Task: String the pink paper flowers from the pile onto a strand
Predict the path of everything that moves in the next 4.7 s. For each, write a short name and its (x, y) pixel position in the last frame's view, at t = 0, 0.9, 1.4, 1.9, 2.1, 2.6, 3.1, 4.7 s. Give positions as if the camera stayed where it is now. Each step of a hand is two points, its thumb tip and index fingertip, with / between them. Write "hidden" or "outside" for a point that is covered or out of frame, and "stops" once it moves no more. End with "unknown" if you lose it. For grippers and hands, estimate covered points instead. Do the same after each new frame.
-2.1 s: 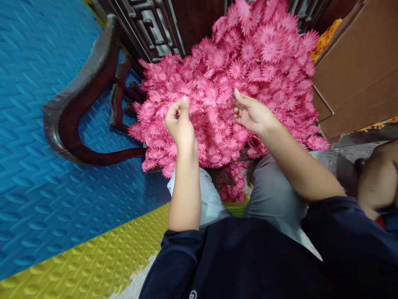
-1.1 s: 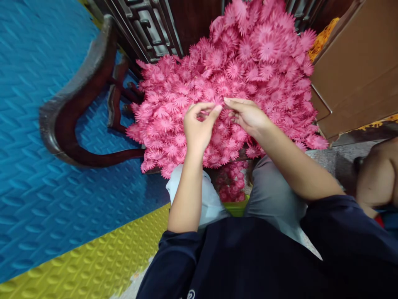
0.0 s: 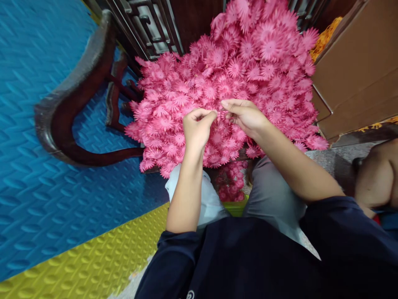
stack of pink paper flowers: (218, 106) (221, 102) (233, 92) (203, 97) (205, 99) (209, 102) (214, 104) (226, 101)
pink paper flower: hidden (209, 101) (197, 97) hidden hidden hidden hidden hidden
left hand: (214, 114)/(216, 117) (215, 107)/(203, 115) (190, 91)/(189, 108) (203, 98)/(192, 103) (205, 102)/(191, 98) (210, 105)/(200, 104) (212, 108)/(203, 109) (223, 106)/(218, 106)
right hand: (219, 102)/(219, 104) (227, 98)/(223, 97) (239, 90)/(236, 92) (230, 102)/(225, 100) (231, 107)/(221, 101) (233, 91)/(220, 98) (230, 91)/(222, 100) (230, 90)/(228, 98)

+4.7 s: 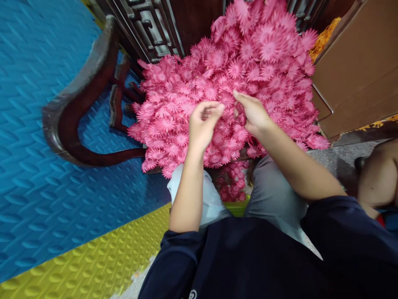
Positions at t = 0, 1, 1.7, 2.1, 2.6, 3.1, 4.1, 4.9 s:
stack of pink paper flowers: (226, 101) (219, 106) (218, 106) (219, 104) (225, 91) (217, 102) (220, 100) (216, 105)
left hand: (224, 106)/(219, 106) (215, 111)/(217, 114) (218, 111)/(214, 115) (220, 109)/(212, 117) (202, 97)/(197, 112) (217, 108)/(213, 105) (179, 98)/(176, 101) (212, 106)/(211, 103)
right hand: (230, 90)/(228, 98) (220, 96)/(224, 104) (219, 106)/(218, 111) (219, 105)/(220, 111) (229, 91)/(225, 93) (221, 102)/(221, 106) (226, 100)/(225, 99) (219, 105)/(219, 105)

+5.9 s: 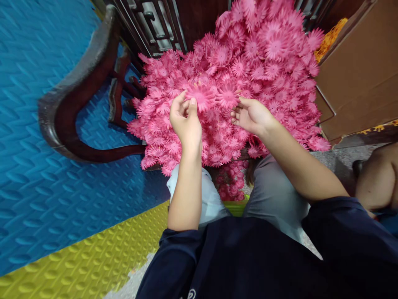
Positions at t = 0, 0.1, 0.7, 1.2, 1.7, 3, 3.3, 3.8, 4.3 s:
stack of pink paper flowers: (199, 96) (200, 97) (213, 107) (217, 107) (232, 95) (221, 108) (222, 110) (223, 109) (218, 105)
pink paper flower: hidden hidden hidden (197, 99) (207, 96) hidden hidden hidden hidden
left hand: (192, 96)/(186, 92) (193, 96)/(187, 92) (205, 105)/(203, 98) (189, 99)/(187, 95) (201, 99)/(199, 96) (227, 112)/(216, 102) (225, 115)/(219, 109) (214, 109)/(213, 108) (203, 102)/(203, 104)
right hand: (235, 96)/(233, 102) (235, 94)/(235, 102) (228, 97)/(228, 106) (220, 106)/(229, 112) (238, 87)/(234, 96) (224, 106)/(227, 108) (226, 105)/(232, 107) (229, 102)/(228, 106) (228, 103)/(230, 105)

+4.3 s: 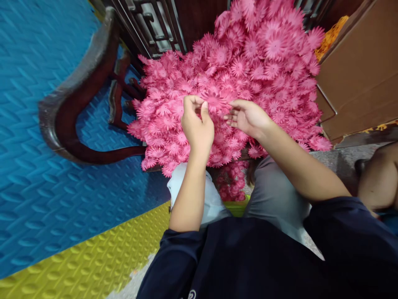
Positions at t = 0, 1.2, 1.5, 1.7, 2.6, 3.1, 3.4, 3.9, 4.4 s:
stack of pink paper flowers: (218, 105) (225, 101) (222, 105) (222, 106) (218, 99) (217, 107) (216, 106) (222, 94) (220, 106)
left hand: (202, 103)/(202, 105) (211, 106)/(211, 103) (219, 110)/(217, 103) (220, 107)/(218, 106) (202, 103)/(194, 94) (214, 107)/(215, 111) (210, 106)/(211, 110) (181, 98)/(184, 102) (218, 107)/(218, 109)
right hand: (228, 103)/(230, 105) (233, 102)/(234, 106) (226, 106)/(228, 108) (223, 108)/(225, 109) (226, 103)/(226, 106) (217, 108)/(219, 112) (218, 107)/(219, 109) (229, 93)/(227, 102) (222, 104)/(225, 107)

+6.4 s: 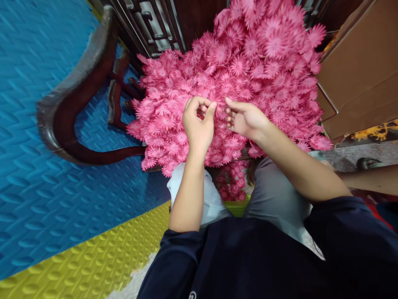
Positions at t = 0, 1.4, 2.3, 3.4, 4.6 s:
stack of pink paper flowers: (219, 105) (205, 100) (222, 113) (220, 111) (219, 105)
left hand: (215, 101)/(212, 109) (194, 98)/(189, 94) (213, 116)/(210, 115) (203, 112)/(202, 109) (212, 97)/(212, 108)
right hand: (224, 96)/(223, 106) (240, 97)/(239, 102) (244, 93)/(242, 99) (239, 96)/(240, 101) (224, 98)/(226, 106)

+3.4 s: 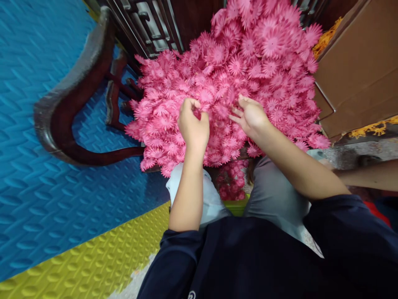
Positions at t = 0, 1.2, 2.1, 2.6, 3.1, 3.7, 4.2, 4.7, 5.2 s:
stack of pink paper flowers: (218, 110) (217, 105) (217, 103) (217, 103) (220, 101) (220, 100) (227, 94) (224, 99) (210, 102)
left hand: (201, 112)/(200, 109) (210, 97)/(210, 107) (219, 108)/(217, 111) (215, 107)/(215, 111) (220, 105)/(220, 108) (214, 99)/(214, 110) (200, 94)/(203, 108) (192, 93)/(193, 110) (193, 97)/(199, 106)
right hand: (237, 96)/(238, 100) (222, 98)/(224, 105) (218, 98)/(220, 106) (220, 98)/(218, 105) (219, 100)/(222, 107) (225, 93)/(225, 104) (233, 87)/(233, 103) (228, 96)/(228, 99) (217, 107)/(216, 102)

